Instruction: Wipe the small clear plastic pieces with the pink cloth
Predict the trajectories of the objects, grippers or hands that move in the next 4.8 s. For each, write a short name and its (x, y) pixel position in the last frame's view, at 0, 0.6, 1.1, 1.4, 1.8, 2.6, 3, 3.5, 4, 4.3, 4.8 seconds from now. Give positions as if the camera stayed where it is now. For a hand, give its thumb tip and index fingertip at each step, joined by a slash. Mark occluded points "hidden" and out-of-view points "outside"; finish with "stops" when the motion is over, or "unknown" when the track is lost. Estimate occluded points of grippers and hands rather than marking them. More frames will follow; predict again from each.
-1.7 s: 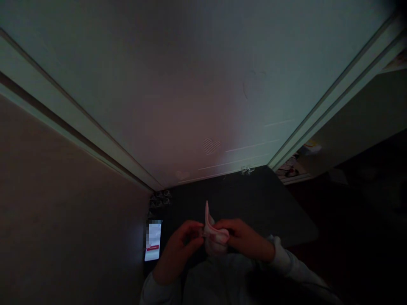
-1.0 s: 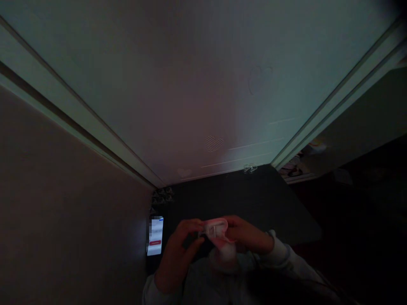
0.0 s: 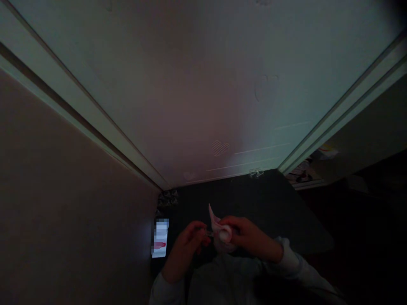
pink cloth: (221, 235) (217, 235) (223, 240) (228, 249) (228, 248) (227, 248) (224, 246) (224, 245) (227, 238) (228, 234) (224, 235)
left hand: (206, 229)/(207, 228) (207, 230)/(209, 230) (209, 240)/(209, 233) (210, 249)/(214, 239) (210, 244)/(215, 236) (208, 244)/(212, 236) (205, 234)/(206, 223) (208, 236)/(208, 232) (206, 232)/(207, 224) (207, 232)/(208, 231) (215, 232)/(216, 236)
right hand: (221, 237)/(215, 232) (222, 237)/(212, 239) (220, 235)/(211, 237) (225, 243)/(222, 239) (226, 242)/(221, 232) (223, 242)/(223, 241) (221, 238)/(222, 241) (220, 242)/(224, 242) (224, 237)/(226, 236) (222, 238)/(226, 234) (221, 240)/(221, 235)

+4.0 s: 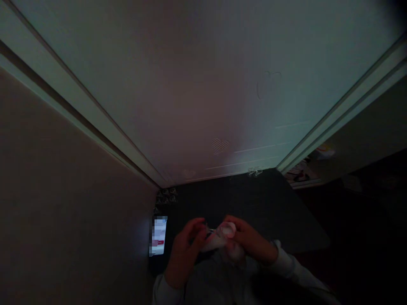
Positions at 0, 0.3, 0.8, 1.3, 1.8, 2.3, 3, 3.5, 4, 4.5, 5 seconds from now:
pink cloth: (226, 236) (227, 233) (222, 234) (223, 236) (223, 240) (221, 236) (223, 233) (223, 232) (222, 231) (221, 230) (225, 228)
small clear plastic goblet: (214, 231) (214, 231) (211, 230) (211, 231) (212, 234) (205, 227) (204, 224) (207, 225) (208, 225) stops
left hand: (205, 231)/(206, 222) (206, 231)/(206, 230) (214, 231)/(215, 235) (213, 233)/(213, 232) (211, 234)/(209, 234) (199, 224)/(197, 227) (201, 226)/(200, 225) (205, 226)/(203, 225) (207, 227)/(204, 227) (210, 231)/(206, 230) (208, 233)/(207, 231)
right hand: (222, 235)/(225, 234) (221, 237)/(225, 232) (220, 238)/(220, 234) (219, 239)/(216, 233) (217, 238)/(217, 235) (219, 238)/(212, 229) (228, 217)/(220, 221) unknown

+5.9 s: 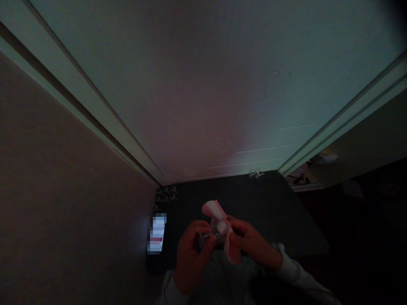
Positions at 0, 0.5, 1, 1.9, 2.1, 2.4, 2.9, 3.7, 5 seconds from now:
pink cloth: (225, 230) (223, 221) (226, 217) (235, 223) (234, 223) (226, 220) (226, 223) (230, 233) (227, 225)
small clear plastic goblet: (214, 233) (216, 230) (214, 226) (216, 229) (217, 229) (219, 232) (223, 236) (223, 237) (210, 239)
left hand: (212, 236)/(210, 235) (213, 242)/(213, 230) (207, 237)/(210, 218) (208, 240)/(207, 221) (210, 239)/(208, 223) (212, 243)/(210, 228) (223, 252)/(224, 238) (223, 248)/(225, 235) (199, 221)/(209, 247)
right hand: (227, 235)/(219, 238) (222, 229)/(219, 231) (224, 229)/(221, 235) (235, 223)/(231, 225) (235, 228)/(223, 232) (228, 240)/(218, 237) (228, 231)/(229, 237) (228, 223)/(226, 229) (219, 245)/(229, 254)

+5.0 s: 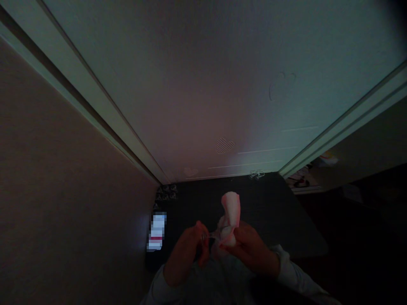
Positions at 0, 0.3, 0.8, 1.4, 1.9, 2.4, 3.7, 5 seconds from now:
pink cloth: (229, 225) (228, 226) (230, 227) (230, 218) (229, 216) (225, 209) (231, 217) (226, 219)
small clear plastic goblet: (212, 237) (217, 225) (220, 225) (215, 222) (216, 223) (222, 218) (222, 234) (214, 227)
left hand: (201, 219)/(210, 246) (213, 231)/(212, 215) (215, 233)/(216, 226) (205, 220)/(207, 215) (210, 229)/(209, 211) (213, 230)/(221, 220) (214, 247)/(218, 234) (207, 236)/(206, 223)
right hand: (221, 244)/(230, 253) (227, 227)/(228, 231) (229, 228)/(227, 228) (225, 230)/(223, 236) (227, 226)/(225, 228) (234, 213)/(227, 221) (230, 230)/(235, 238) (222, 231)/(228, 234)

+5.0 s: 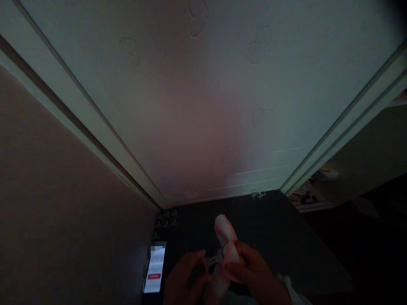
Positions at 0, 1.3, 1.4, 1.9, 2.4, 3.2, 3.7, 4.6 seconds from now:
pink cloth: (227, 250) (234, 251) (235, 251) (235, 248) (237, 254) (241, 248) (234, 264) (240, 250)
small clear plastic goblet: (215, 260) (221, 261) (222, 262) (223, 260) (225, 270) (224, 263) (228, 257) (223, 265)
left hand: (208, 271)/(207, 256) (212, 272)/(214, 255) (212, 273)/(213, 256) (216, 268)/(214, 250) (218, 281)/(221, 270) (210, 250)/(220, 285) (219, 271)/(221, 254) (205, 249)/(215, 287)
right hand: (224, 265)/(231, 269) (232, 266)/(243, 272) (232, 266)/(245, 273) (235, 265)/(243, 270) (237, 270)/(243, 277) (236, 269)/(233, 278) (239, 259)/(235, 261) (235, 270)/(232, 278)

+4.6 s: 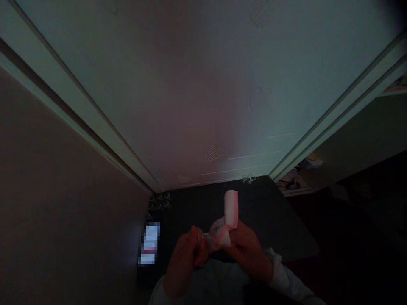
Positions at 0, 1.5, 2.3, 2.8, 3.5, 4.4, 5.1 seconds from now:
pink cloth: (227, 225) (224, 225) (221, 226) (220, 222) (224, 218) (219, 219) (223, 222)
small clear plastic goblet: (211, 237) (226, 241) (218, 232) (217, 232) (215, 236) (215, 234) (212, 231)
left hand: (194, 225)/(203, 255) (205, 255)/(212, 244) (202, 249)/(211, 241) (203, 247)/(213, 238) (207, 242)/(213, 237) (209, 245)/(217, 235) (206, 239)/(211, 232)
right hand: (221, 241)/(218, 248) (224, 252)/(221, 244) (228, 232)/(217, 235) (229, 232)/(218, 237) (225, 238)/(228, 229) (225, 234)/(221, 227) (221, 237)/(219, 230)

